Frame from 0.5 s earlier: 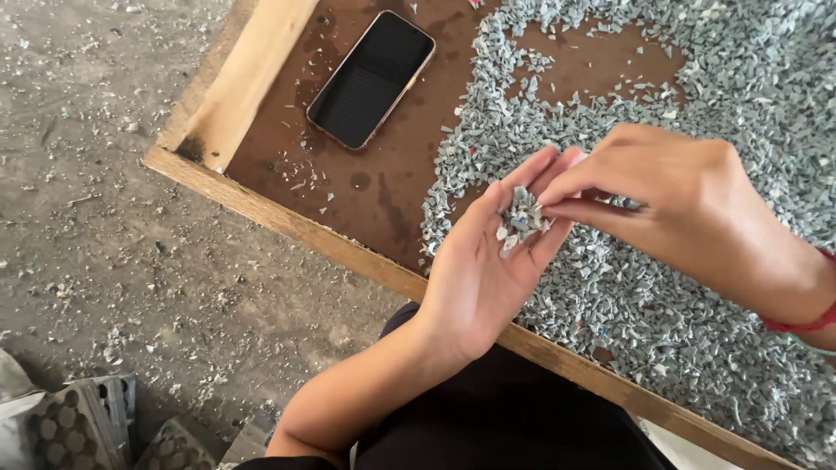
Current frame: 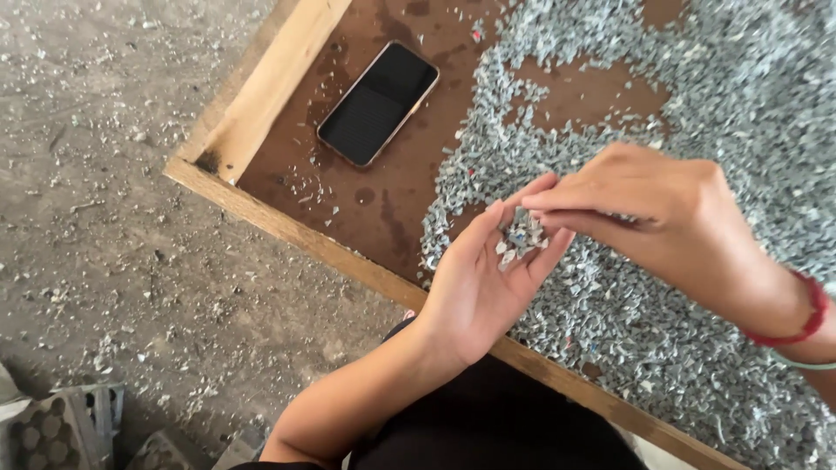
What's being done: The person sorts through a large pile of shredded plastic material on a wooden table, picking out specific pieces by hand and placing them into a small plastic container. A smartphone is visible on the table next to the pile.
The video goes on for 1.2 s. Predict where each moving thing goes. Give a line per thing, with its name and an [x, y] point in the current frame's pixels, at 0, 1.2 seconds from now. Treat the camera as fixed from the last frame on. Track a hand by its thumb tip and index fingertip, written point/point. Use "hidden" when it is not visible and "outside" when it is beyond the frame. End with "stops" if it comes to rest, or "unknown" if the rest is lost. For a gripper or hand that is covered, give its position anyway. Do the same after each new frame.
left hand: [504, 199]/[547, 183] [523, 202]/[566, 185]
right hand: [547, 229]/[529, 206] [558, 244]/[559, 226]

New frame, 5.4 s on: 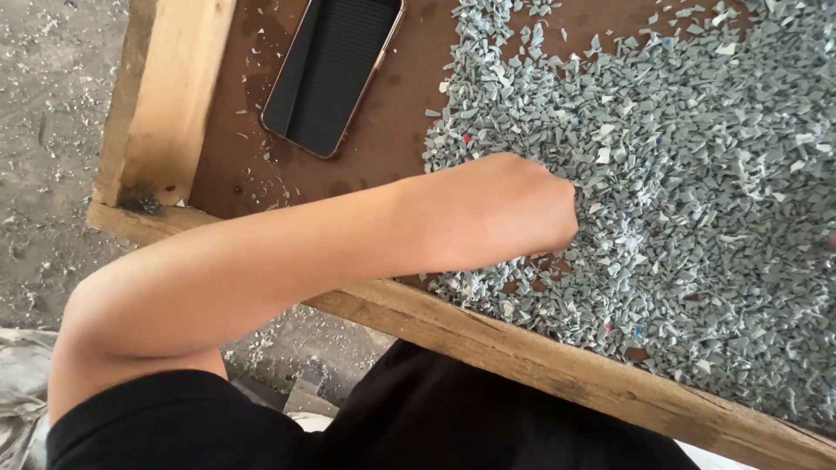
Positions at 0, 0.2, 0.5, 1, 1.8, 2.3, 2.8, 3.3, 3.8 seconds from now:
handful of gray and white plastic flakes: hidden hidden hidden [591, 51] [576, 198] [543, 127] [541, 123] [636, 262] [705, 312]
left hand: [501, 221]/[516, 230] [544, 228]/[532, 250] [620, 145]/[625, 142] [621, 16]/[643, 4] [611, 151]/[640, 197] [565, 68]/[604, 96] [560, 64]/[594, 87] [677, 235]/[692, 261] [750, 271]/[772, 319]

